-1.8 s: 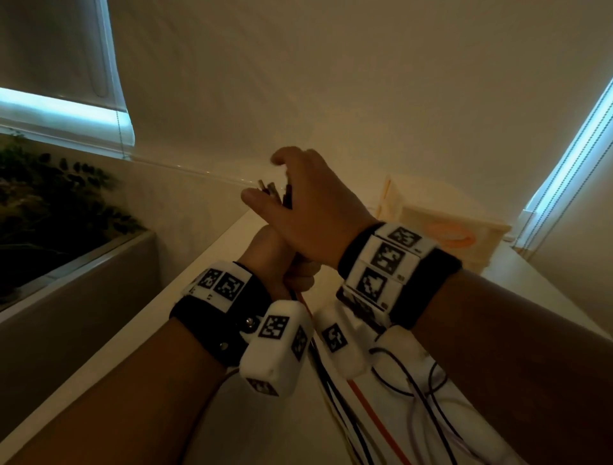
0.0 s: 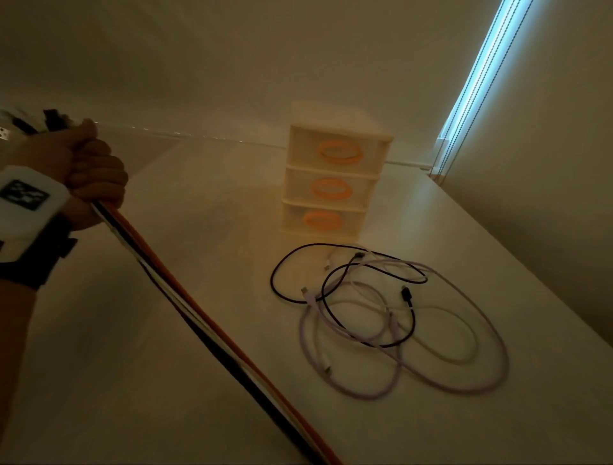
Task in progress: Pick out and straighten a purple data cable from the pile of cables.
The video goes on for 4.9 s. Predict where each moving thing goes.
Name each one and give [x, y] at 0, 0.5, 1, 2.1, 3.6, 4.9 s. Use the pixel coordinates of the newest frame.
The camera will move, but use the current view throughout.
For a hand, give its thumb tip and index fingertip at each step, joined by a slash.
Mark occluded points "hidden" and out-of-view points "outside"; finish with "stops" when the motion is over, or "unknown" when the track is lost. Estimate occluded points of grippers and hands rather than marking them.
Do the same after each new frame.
bundle of orange, black and white cables: hidden hidden hidden [201, 306] [228, 284] [233, 259]
purple data cable: [383, 336] [383, 336] [383, 336] [348, 338] [273, 203] [265, 230]
thin black cable: [347, 288] [347, 288] [347, 288] [347, 288] [347, 288] [382, 244]

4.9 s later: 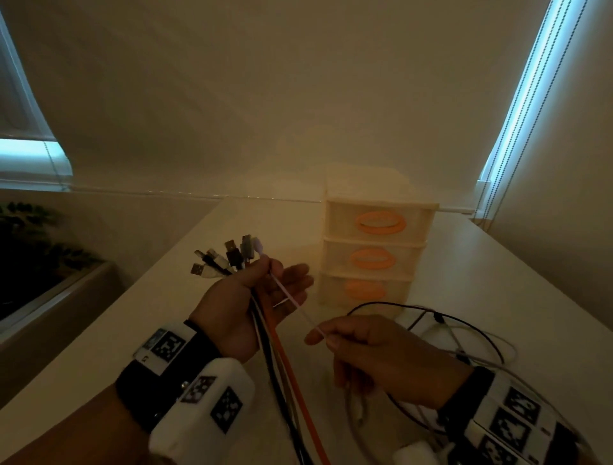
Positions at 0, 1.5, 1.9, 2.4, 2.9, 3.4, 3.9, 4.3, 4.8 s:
bundle of orange, black and white cables: [271, 350] [249, 337] [265, 344] [251, 332] [245, 330] [239, 353] [267, 346] [262, 344] [255, 347]
purple data cable: [305, 313] [333, 295] [307, 330] [293, 311] [284, 340] [300, 315] [291, 303] [298, 310] [298, 311]
thin black cable: [436, 321] [386, 332] [378, 351] [434, 340] [391, 368] [445, 343] [386, 396] [382, 382] [383, 362]
thin white cable: [479, 340] [479, 340] [479, 340] [498, 337] [487, 328] [510, 332] [511, 339] [506, 334] [506, 334]
left hand: [271, 256]/[283, 277] [229, 242]/[229, 259] [251, 244]/[251, 264] [238, 233]/[235, 252] [228, 229]/[224, 248] [268, 246]/[257, 266] [256, 248]/[262, 266] [244, 244]/[247, 260] [249, 242]/[247, 260]
right hand: [327, 334]/[308, 342] [420, 296]/[410, 304] [398, 284]/[386, 262] [308, 331]/[315, 357] [341, 324]/[338, 280] [335, 303]/[345, 321] [319, 320]/[316, 330] [338, 330]/[331, 343] [385, 290]/[388, 309]

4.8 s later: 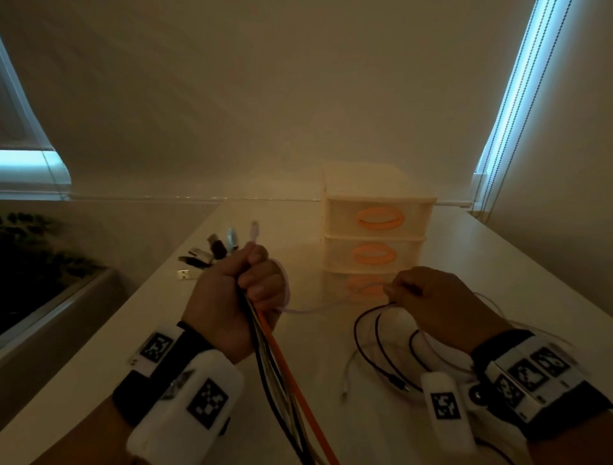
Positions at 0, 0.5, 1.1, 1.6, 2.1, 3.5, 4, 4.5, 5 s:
bundle of orange, black and white cables: [263, 345] [295, 354] [291, 353] [290, 347] [251, 328] [277, 333] [273, 344] [276, 340] [269, 336]
purple data cable: [302, 310] [317, 316] [316, 305] [317, 304] [294, 299] [288, 291] [316, 317] [306, 299] [288, 299]
thin black cable: [388, 355] [367, 407] [356, 268] [355, 276] [386, 313] [368, 301] [377, 323] [350, 332] [353, 327]
left hand: [253, 242]/[252, 260] [312, 274]/[310, 306] [291, 272]/[302, 299] [288, 264]/[297, 292] [234, 230]/[237, 248] [256, 230]/[263, 251] [295, 254]/[286, 278] [268, 247]/[271, 270] [252, 240]/[254, 260]
right hand: [387, 285]/[391, 303] [355, 295]/[347, 301] [342, 325]/[349, 337] [338, 332]/[344, 348] [388, 301]/[421, 314] [282, 326]/[279, 319] [377, 267]/[374, 298] [340, 314]/[343, 330] [355, 330]/[366, 355]

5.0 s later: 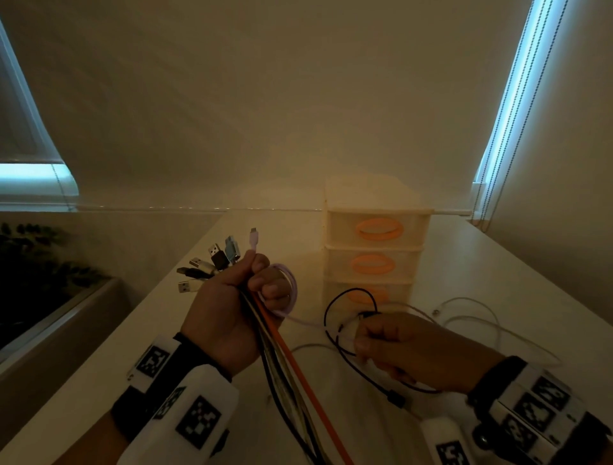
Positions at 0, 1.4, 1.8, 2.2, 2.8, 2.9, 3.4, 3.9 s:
bundle of orange, black and white cables: [271, 345] [268, 344] [269, 359] [295, 361] [275, 347] [265, 338] [269, 340] hidden
purple data cable: [290, 309] [292, 307] [307, 319] [312, 312] [308, 301] [297, 296] [308, 300] hidden
thin black cable: [354, 336] [351, 334] [371, 346] [367, 361] [346, 323] [348, 302] [366, 333] [388, 355]
left hand: [255, 251]/[257, 271] [252, 253]/[255, 273] [283, 259]/[276, 285] [293, 269]/[297, 299] [259, 253]/[260, 278] [249, 249]/[252, 271] [265, 252]/[261, 280] unknown
right hand: [355, 339]/[366, 364] [349, 341]/[356, 367] [367, 308]/[381, 330] [334, 330]/[334, 350] [345, 318]/[361, 344] [339, 325]/[358, 350] [363, 291]/[369, 309] unknown

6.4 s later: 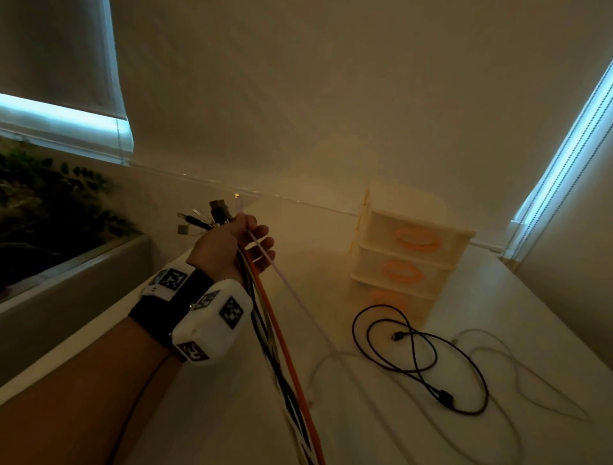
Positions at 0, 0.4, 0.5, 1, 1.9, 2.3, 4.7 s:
purple data cable: hidden hidden hidden hidden [355, 306] [348, 290] hidden

